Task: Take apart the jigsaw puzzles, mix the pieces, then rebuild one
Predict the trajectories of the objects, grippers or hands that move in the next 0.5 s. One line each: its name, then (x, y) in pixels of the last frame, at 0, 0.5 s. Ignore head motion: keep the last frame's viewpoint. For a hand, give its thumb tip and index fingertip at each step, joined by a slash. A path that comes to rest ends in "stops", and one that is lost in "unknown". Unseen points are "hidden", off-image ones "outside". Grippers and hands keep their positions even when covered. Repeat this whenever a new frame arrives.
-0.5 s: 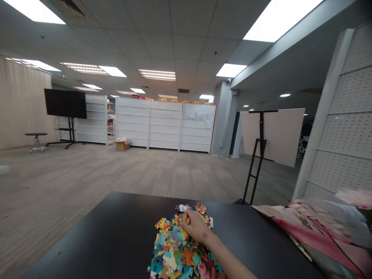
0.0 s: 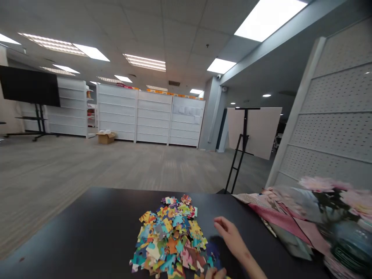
right hand: (215, 222)/(214, 223) outside/(203, 254)

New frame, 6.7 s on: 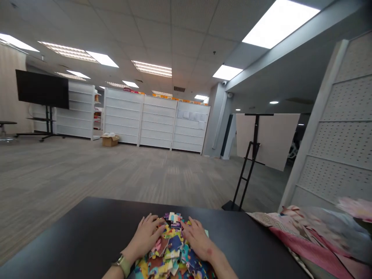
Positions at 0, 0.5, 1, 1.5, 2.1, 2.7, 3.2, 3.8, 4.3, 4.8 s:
pile of colorful jigsaw pieces: (173, 250) (177, 254) (172, 254) (175, 260) (169, 256) (175, 251) (171, 257) (176, 260) (179, 270) (171, 260)
left hand: (164, 225)/(166, 223) (170, 225)/(175, 222) (168, 222)/(173, 223) (168, 227)/(172, 229) (163, 217)/(170, 219) (173, 276)/(177, 228) (168, 220)/(174, 225) outside/(184, 254) outside/(176, 250) outside/(173, 271)
right hand: (184, 229)/(181, 222) (194, 217)/(187, 216) (172, 219)/(171, 213) (190, 227)/(188, 232) (186, 243)/(180, 227) (185, 237)/(186, 225) (186, 235)/(182, 235) (197, 226)/(190, 231) outside/(191, 271) (176, 271)/(178, 239)

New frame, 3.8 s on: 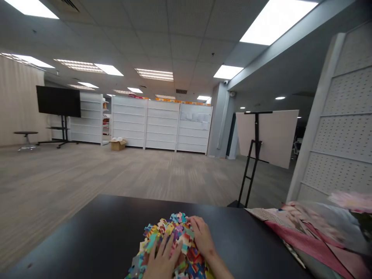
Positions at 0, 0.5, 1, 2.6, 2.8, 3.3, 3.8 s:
pile of colorful jigsaw pieces: (174, 245) (177, 253) (171, 246) (177, 240) (181, 237) (186, 239) (177, 245)
left hand: (184, 270)/(182, 242) (174, 267)/(174, 236) outside/(173, 256) (178, 278)/(187, 258) (197, 275)/(205, 260) (167, 236)/(166, 223) (166, 265)/(166, 219)
right hand: (193, 216)/(187, 222) outside/(188, 256) (174, 252)/(177, 228) outside/(190, 245) outside/(206, 247) (204, 212)/(202, 211) (164, 227)/(163, 219)

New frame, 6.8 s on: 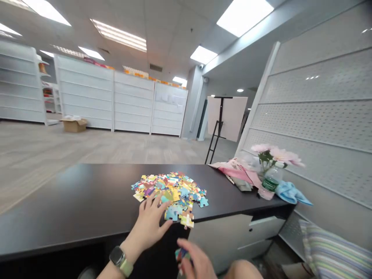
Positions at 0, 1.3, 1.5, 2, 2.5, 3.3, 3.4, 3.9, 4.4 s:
pile of colorful jigsaw pieces: (170, 194) (177, 178) (179, 179) (174, 174) stops
teal and green jigsaw piece: hidden hidden hidden (153, 182) (113, 198) (119, 197) (119, 198) (122, 202) (122, 202)
yellow-green jigsaw piece: hidden hidden hidden (178, 167) (135, 195) (141, 195) (140, 196) (137, 195) (135, 197)

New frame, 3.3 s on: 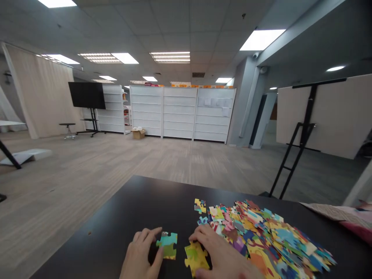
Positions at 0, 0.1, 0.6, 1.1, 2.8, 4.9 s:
teal and green jigsaw piece: (167, 246) (167, 247) (171, 258) (171, 259) (172, 261) (133, 254)
yellow-green jigsaw piece: (196, 258) (196, 261) (191, 258) (189, 260) (190, 263) (158, 259)
orange and yellow jigsaw piece: (262, 261) (262, 261) (262, 261) (262, 261) (265, 264) (188, 265)
left hand: (160, 247)/(164, 232) (157, 257)/(165, 232) (157, 274)/(170, 260) (158, 275)/(173, 261) (168, 274)/(179, 245) (161, 263)/(167, 261)
right hand: (200, 275)/(190, 246) outside/(189, 249) (196, 277)/(188, 253) (192, 278)/(183, 262) outside/(259, 249) (265, 231)/(266, 240)

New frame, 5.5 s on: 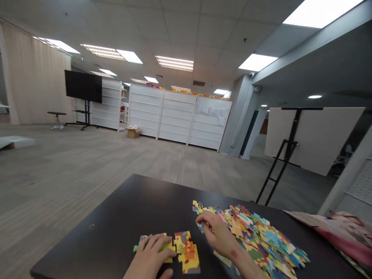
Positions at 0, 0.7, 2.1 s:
left hand: (165, 273)/(177, 260) (179, 253)/(179, 236) (173, 245)/(176, 248)
right hand: (203, 227)/(195, 230) outside (239, 217)/(234, 214)

